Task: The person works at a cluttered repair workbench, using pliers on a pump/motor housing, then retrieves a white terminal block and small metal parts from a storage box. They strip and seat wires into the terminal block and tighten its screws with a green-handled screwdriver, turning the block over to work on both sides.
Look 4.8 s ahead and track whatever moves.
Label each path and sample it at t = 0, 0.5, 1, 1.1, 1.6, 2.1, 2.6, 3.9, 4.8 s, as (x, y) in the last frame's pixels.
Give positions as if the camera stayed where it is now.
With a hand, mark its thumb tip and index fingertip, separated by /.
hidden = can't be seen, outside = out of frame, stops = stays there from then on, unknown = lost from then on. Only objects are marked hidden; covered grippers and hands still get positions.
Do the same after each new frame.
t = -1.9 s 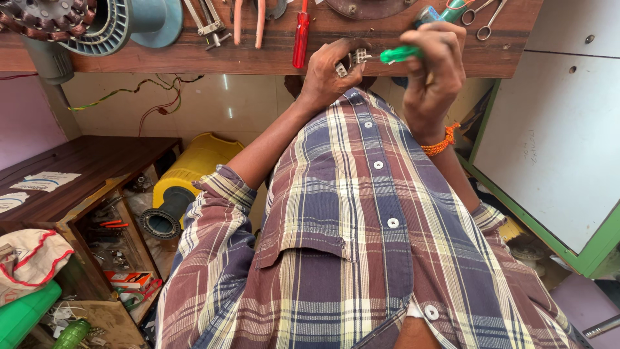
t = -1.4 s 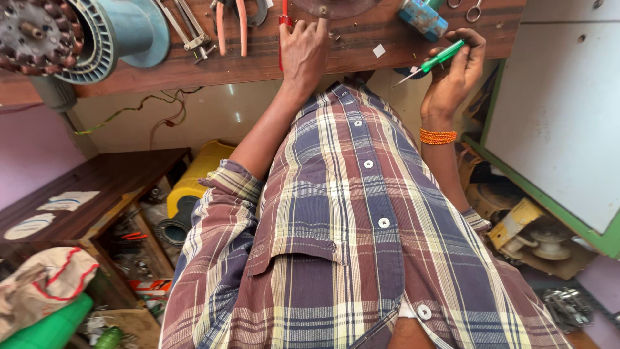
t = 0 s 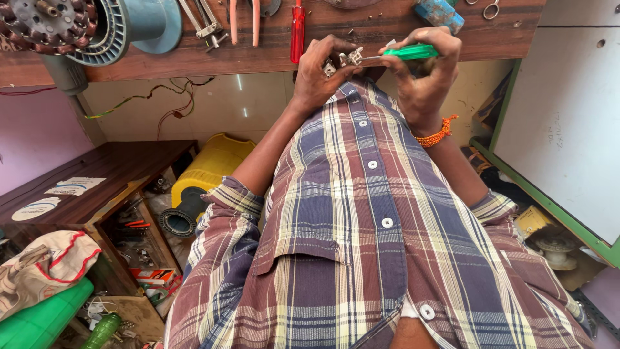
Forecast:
green-handled screwdriver: (399, 54) (400, 55) (394, 55) (385, 48) (376, 55) (354, 53) (454, 36) (373, 59) (372, 63)
white terminal block: (356, 57) (357, 55) (353, 55) (351, 55) (348, 60) (344, 51) hidden (339, 56) (344, 62)
white terminal block: (329, 70) (331, 70) (328, 69) (326, 70) (323, 76) (323, 70) hidden (317, 66) (314, 60)
left hand: (358, 71)/(351, 49) (359, 68)/(353, 46) (356, 67)/(350, 46) (354, 68)/(349, 47) (353, 70)/(346, 49) (352, 63)/(346, 40) (342, 35)/(340, 24) (349, 66)/(327, 4) (343, 72)/(328, 5)
right hand: (381, 60)/(420, 35) (380, 55)/(422, 36) (370, 54)/(406, 33) (368, 56)/(394, 31) (367, 46)/(377, 22) (371, 53)/(364, 29) (462, 27)/outside (349, 58)/(354, 54) (348, 61)/(353, 55)

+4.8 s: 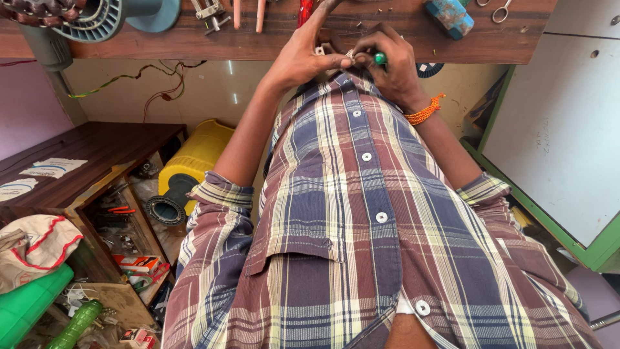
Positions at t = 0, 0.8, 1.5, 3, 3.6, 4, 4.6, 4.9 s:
green-handled screwdriver: (380, 59) (385, 60) (392, 55) (420, 73) (391, 67) (388, 63) (385, 57) (385, 56)
white terminal block: (319, 51) (334, 52) (328, 46) hidden hidden hidden hidden hidden
left hand: (349, 67)/outside (354, 63)/outside (355, 58)/outside (344, 77)/(344, 56) (352, 78)/(356, 50) (353, 70)/(352, 46) (351, 62)/(352, 42) (353, 61)/(355, 41)
right hand: (355, 55)/(360, 49) (364, 57)/(372, 53) (366, 48)/(374, 44) (372, 65)/(382, 55) (354, 61)/(359, 52) (353, 61)/(359, 49) (345, 58)/(359, 44) (346, 55)/(360, 42)

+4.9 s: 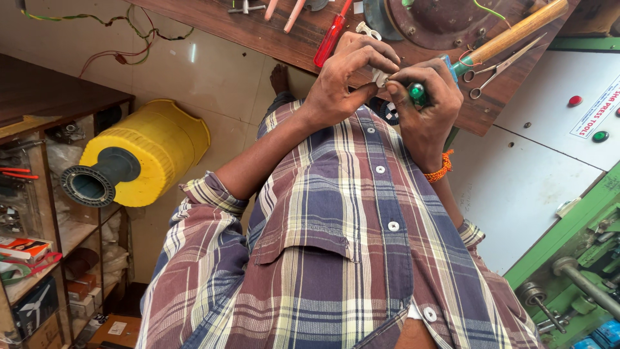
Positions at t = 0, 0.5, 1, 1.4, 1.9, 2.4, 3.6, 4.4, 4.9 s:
green-handled screwdriver: (417, 93) (420, 97) (456, 108) (450, 92) (444, 94) (432, 86) (422, 79) (417, 70) (484, 122)
white terminal block: (381, 79) (385, 81) (379, 77) (374, 79) (373, 81) (369, 83) (365, 74) (361, 73) (332, 42)
left hand: (378, 88)/(392, 72) (377, 94)/(390, 72) (372, 93)/(390, 71) (370, 95)/(383, 70) (370, 97)/(383, 72) (368, 95)/(377, 74) (365, 87)/(373, 67) (362, 83)/(369, 62) (340, 54)/(335, 32)
right hand: (383, 81)/(398, 74) (438, 90)/(425, 85) (449, 113)/(504, 82) (430, 86)/(501, 74) (429, 86)/(480, 87) (406, 88)/(471, 65) (402, 85)/(439, 68) (390, 71)/(438, 34) (470, 108)/(480, 107)

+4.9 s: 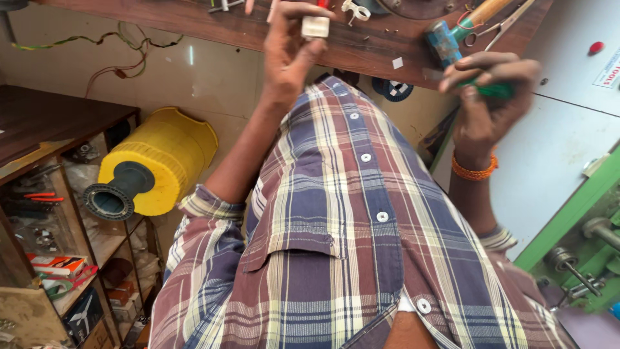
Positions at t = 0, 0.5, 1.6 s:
green-handled screwdriver: (486, 90) (411, 60) (423, 48)
white terminal block: (315, 27) (320, 51) (320, 55)
left hand: (325, 39)/(316, 16) (322, 65)/(319, 30) (327, 69)/(318, 44)
right hand: (470, 77)/(481, 75) (401, 50)/(401, 41) (407, 30)/(412, 29)

